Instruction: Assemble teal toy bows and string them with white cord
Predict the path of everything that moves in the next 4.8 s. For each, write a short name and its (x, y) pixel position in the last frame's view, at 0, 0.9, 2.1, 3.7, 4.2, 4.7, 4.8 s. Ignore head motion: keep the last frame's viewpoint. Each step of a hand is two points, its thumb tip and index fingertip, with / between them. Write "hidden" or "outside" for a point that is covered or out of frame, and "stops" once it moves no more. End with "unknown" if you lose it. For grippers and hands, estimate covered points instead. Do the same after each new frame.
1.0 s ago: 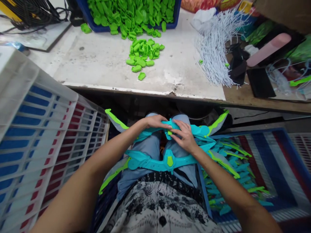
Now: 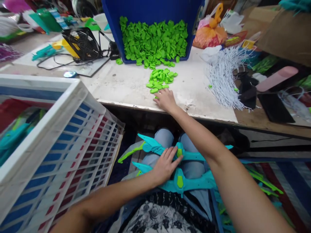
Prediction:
teal toy bow with green tips: (181, 152) (179, 152) (179, 152) (171, 150) (173, 150) (171, 147) (172, 147)
teal toy bow with green tips: (180, 183) (181, 171) (180, 170) (165, 170) (165, 169) (166, 167) (167, 169)
small green plastic cap: (179, 153) (180, 154) (180, 154) (173, 149) (173, 149) (172, 146) (173, 146)
small green plastic cap: (154, 91) (187, 170) hidden (166, 171) (165, 170) (165, 169) (168, 171)
white cord: hidden hidden hidden hidden hidden (240, 119) (257, 150)
white cord: hidden hidden hidden hidden hidden (239, 119) (257, 147)
left hand: (175, 164)/(182, 157) (187, 170)/(179, 171) (186, 180)/(177, 169) (169, 177)/(172, 162) (162, 156)/(166, 147) (167, 181)/(170, 160) (170, 174)/(173, 159)
right hand: (155, 99)/(156, 96) (191, 176)/(186, 169) (181, 179)/(183, 167) (229, 107)/(234, 108) (209, 96)/(214, 96) (235, 126)/(240, 129) (268, 178)/(265, 178)

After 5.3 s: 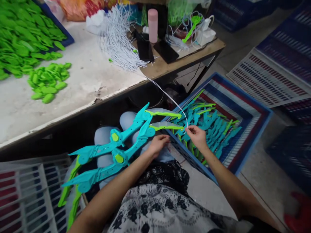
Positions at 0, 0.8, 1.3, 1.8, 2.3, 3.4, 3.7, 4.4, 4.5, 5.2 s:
teal toy bow with green tips: (116, 138) (116, 138) (116, 138) (116, 138) (116, 138) (118, 136) (116, 137) (125, 121) (127, 126) (128, 122)
teal toy bow with green tips: (120, 159) (120, 159) (120, 159) (120, 159) (125, 162) stops
small green plastic cap: (115, 137) (115, 137) (115, 137) (115, 137) (115, 137) (117, 134) (114, 137) (122, 119) (124, 125) hidden
white cord: (170, 98) (166, 107) (169, 144) (145, 167) (154, 158) stops
white cord: (169, 96) (164, 100) (178, 95) (187, 123) (180, 110) (142, 119) (119, 141) (106, 157) (116, 153) (83, 172)
left hand: (170, 138)/(171, 138) (183, 133)/(184, 133) (157, 151)/(154, 157) (97, 202)/(97, 200) (144, 150)/(145, 146) (103, 124)/(107, 130) (10, 183)/(17, 190) (70, 170)/(83, 168) (79, 167)/(88, 167) (15, 193)/(28, 189)
right hand: (186, 129)/(186, 129) (185, 132)/(184, 133) (186, 130)/(188, 131) (191, 131)/(193, 131) (184, 117)/(184, 117) (179, 117)/(185, 106) (176, 115)/(179, 107) (105, 141)/(96, 141) (107, 144)/(97, 145) (100, 139)/(95, 136)

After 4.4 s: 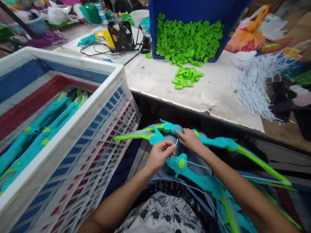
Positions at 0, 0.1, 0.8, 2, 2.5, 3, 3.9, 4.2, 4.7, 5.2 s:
teal toy bow with green tips: (196, 136) (195, 141) (203, 142) (202, 142) (172, 135) (171, 135) (205, 147) (202, 146) stops
small green plastic cap: (196, 133) (194, 138) hidden hidden hidden hidden (206, 144) (203, 143) stops
white cord: (214, 170) (220, 175) (185, 157) (180, 146) (156, 134) (156, 137) hidden hidden hidden hidden
left hand: (177, 147)/(176, 150) (175, 147)/(175, 150) (151, 129)/(150, 131) (148, 113)/(147, 117) (146, 113)/(146, 114) (148, 118)/(148, 117) (150, 110)/(155, 113) (145, 110)/(146, 108) (151, 111)/(148, 114) (151, 116)/(152, 114)
right hand: (178, 138)/(173, 130) (178, 141)/(171, 134) (185, 136)/(180, 129) (183, 136)/(179, 130) unknown

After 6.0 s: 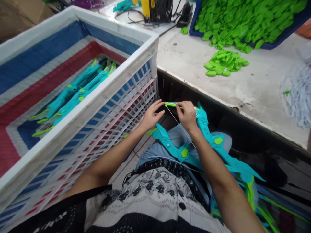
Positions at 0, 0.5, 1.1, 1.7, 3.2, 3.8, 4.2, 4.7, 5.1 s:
teal toy bow with green tips: (217, 142) (210, 148) stops
teal toy bow with green tips: (184, 153) (187, 151) (198, 173) (200, 169) (192, 169) (181, 165) (177, 161) (186, 167) (190, 161)
white cord: (187, 168) (190, 178) (194, 193) (177, 175) (175, 165) (178, 162) (174, 156) (164, 91) (181, 170)
left hand: (164, 112)/(166, 108) (154, 158)/(153, 160) (172, 143)/(177, 146) (136, 121)/(136, 122) (140, 108)/(140, 110) (143, 108)/(144, 106) (143, 107)/(144, 106) (153, 109)/(155, 110) (147, 92)/(146, 93)
right hand: (178, 106)/(176, 108) (162, 140)/(162, 128) (169, 142)/(167, 132) (170, 140)/(168, 132) (168, 140)/(166, 132) (162, 122)/(160, 117) (144, 107)/(145, 109) (184, 71)/(180, 75) (151, 105)/(149, 108)

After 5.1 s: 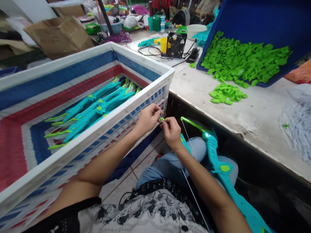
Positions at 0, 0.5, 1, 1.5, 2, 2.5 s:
teal toy bow with green tips: (204, 181) (200, 181) (198, 185) (200, 187) (202, 191) (204, 185)
white cord: (192, 191) (186, 182) (189, 179) (189, 177) (183, 178) (179, 179)
left hand: (164, 112)/(162, 112) (165, 117)/(162, 119) (166, 114)/(162, 117) (167, 117)/(164, 120) (168, 123)/(167, 126) (158, 127)/(160, 124)
right hand: (164, 123)/(163, 125) (165, 117)/(161, 116) (166, 117)/(161, 115) (166, 120)/(163, 121) (167, 122)/(166, 123) (178, 127)/(176, 126)

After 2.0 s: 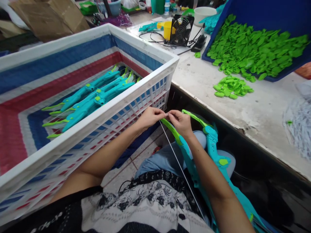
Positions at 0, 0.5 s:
left hand: (169, 116)/(168, 118) (158, 119)/(160, 116)
right hand: (169, 114)/(167, 116) (180, 119)/(178, 118)

